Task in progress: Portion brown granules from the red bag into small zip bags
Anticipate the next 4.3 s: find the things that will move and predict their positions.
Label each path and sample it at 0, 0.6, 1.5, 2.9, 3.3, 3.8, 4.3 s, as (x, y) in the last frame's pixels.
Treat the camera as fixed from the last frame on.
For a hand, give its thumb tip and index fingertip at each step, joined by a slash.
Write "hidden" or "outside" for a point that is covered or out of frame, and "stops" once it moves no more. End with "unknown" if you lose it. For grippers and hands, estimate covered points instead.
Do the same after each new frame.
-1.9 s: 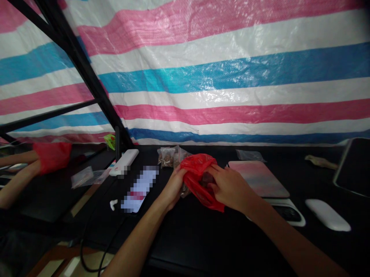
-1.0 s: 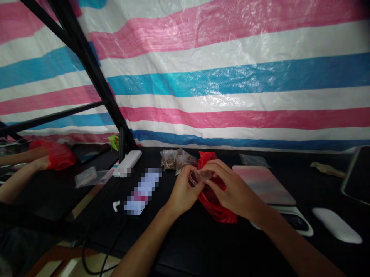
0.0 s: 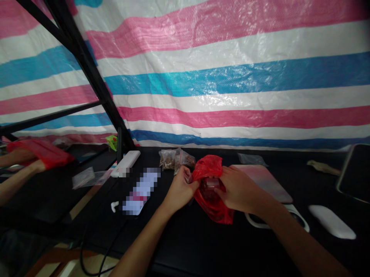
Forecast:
red plastic bag: (211, 189) (211, 189) (206, 186) (204, 183) (205, 182) (205, 179) (209, 179)
small zip bag of brown granules: (188, 182) (187, 192) (184, 192) (183, 190) (189, 192) (188, 189) (194, 180)
small clear plastic scoop cup: (213, 183) (209, 186) (205, 186) (212, 180) (210, 183) (209, 178) (202, 174)
left hand: (201, 180)/(191, 176) (199, 178)/(191, 176) (192, 174)/(187, 173) (187, 166)/(184, 170) (199, 171)/(197, 174) (196, 180)/(189, 172) (207, 179)/(200, 171)
right hand: (219, 187)/(212, 181) (214, 189)/(207, 180) (210, 189)/(205, 181) (216, 182)/(213, 181) (218, 189)/(207, 183) (213, 183)/(206, 178) (210, 178)/(197, 167)

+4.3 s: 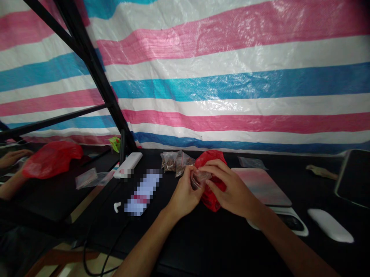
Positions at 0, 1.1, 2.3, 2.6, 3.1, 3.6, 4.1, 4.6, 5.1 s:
red plastic bag: (210, 181) (212, 175) (205, 172) (207, 171) (208, 169) (211, 173) stops
small zip bag of brown granules: (195, 182) hidden (193, 181) (193, 181) (191, 163) (202, 170) (193, 165) (204, 164) (212, 164)
small clear plastic scoop cup: (203, 176) (217, 174) (212, 174) (214, 173) (217, 163) (206, 164) (210, 170) (212, 170) (215, 171)
left hand: (208, 181)/(201, 173) (207, 177)/(202, 166) (200, 170)/(197, 165) (202, 170)/(199, 165) (200, 163)/(194, 159) (213, 171)/(207, 163) (204, 164)/(196, 154) (212, 170)/(206, 159) (207, 176)/(209, 156)
right hand: (211, 180)/(199, 170) (222, 176)/(214, 169) (215, 178)/(210, 173) (216, 176)/(212, 171) (220, 167)/(217, 161) (218, 171)/(202, 162) (213, 169)/(207, 157) (217, 164)/(213, 163) (221, 156)/(223, 150)

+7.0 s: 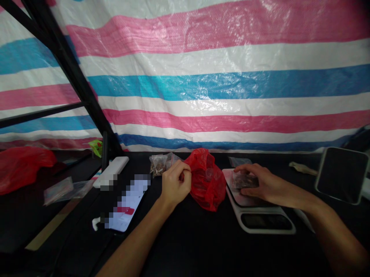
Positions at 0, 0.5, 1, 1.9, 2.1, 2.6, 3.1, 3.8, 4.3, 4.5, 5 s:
small zip bag of brown granules: (245, 180) (213, 174) (215, 172) (243, 183) (245, 184) (245, 184) (245, 182) (213, 174) (233, 171) (245, 179) (247, 182)
right hand: (241, 191)/(235, 173) (212, 179)/(202, 164) (210, 173)/(205, 163) (248, 182)/(239, 161) (251, 171)/(247, 163) (250, 174)/(244, 165) (237, 187)/(233, 173) (211, 177)/(202, 166) (223, 176)/(219, 164) (240, 186)/(232, 169) (262, 166)/(257, 162)

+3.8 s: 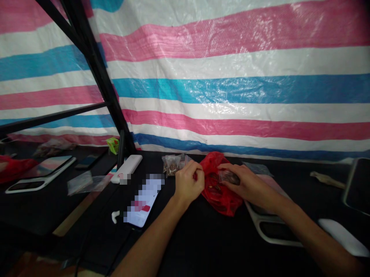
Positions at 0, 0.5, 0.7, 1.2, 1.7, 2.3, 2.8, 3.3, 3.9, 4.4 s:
small zip bag of brown granules: (229, 178) (251, 176) (264, 186) (266, 189) (266, 189) (265, 187) (236, 179) (232, 177) (268, 190) (268, 190)
right hand: (226, 180)/(217, 169) (241, 181)/(235, 168) (259, 193)/(249, 175) (284, 173)/(277, 169) (276, 179)/(267, 170) (257, 193)/(253, 174) (234, 181)/(224, 169) (228, 179)/(218, 167) (282, 190)/(264, 167) (275, 182)/(262, 170)

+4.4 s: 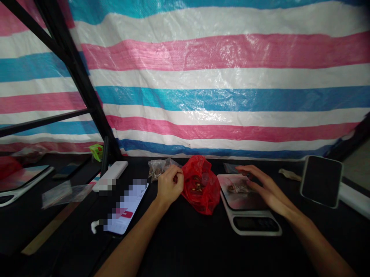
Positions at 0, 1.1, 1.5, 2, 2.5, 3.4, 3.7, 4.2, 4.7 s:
small zip bag of brown granules: (239, 188) (239, 184) (235, 168) (202, 177) (222, 176) (231, 183) (236, 186) stops
left hand: (178, 172)/(182, 178) (189, 182)/(194, 188) (187, 180)/(192, 185) (184, 177)/(189, 182) (184, 177)/(188, 182) (185, 177)/(189, 174) (185, 179)/(190, 168) (183, 176)/(189, 168) (179, 171)/(183, 167)
right hand: (246, 179)/(236, 169) (236, 186)/(228, 172) (232, 171)/(232, 153) (206, 178)/(191, 163) (221, 180)/(209, 167) (216, 174)/(205, 176) (212, 165)/(201, 166) (212, 175)/(211, 174) (202, 173)/(193, 176)

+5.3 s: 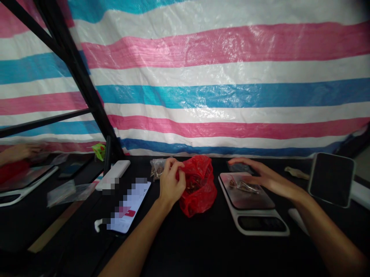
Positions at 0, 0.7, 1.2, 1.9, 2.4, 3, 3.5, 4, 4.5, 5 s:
small zip bag of brown granules: (244, 186) (227, 175) (202, 175) (201, 174) (222, 170) (244, 185) (244, 185) (240, 181) (203, 175) (198, 181)
left hand: (179, 170)/(184, 167) (178, 170)/(184, 170) (178, 171)/(184, 170) (179, 171)/(184, 171) (179, 171)/(184, 171) (178, 171)/(184, 171) (178, 170)/(183, 170) (179, 171)/(184, 171) (202, 179)/(205, 172) (196, 173)/(199, 180)
right hand: (241, 177)/(230, 164) (222, 179)/(215, 171) (201, 178)/(192, 165) (201, 176)/(191, 167) (217, 174)/(210, 161) (256, 174)/(243, 160) (252, 176)/(242, 169) (244, 187)/(228, 172) (200, 178)/(198, 158) (207, 175)/(210, 165)

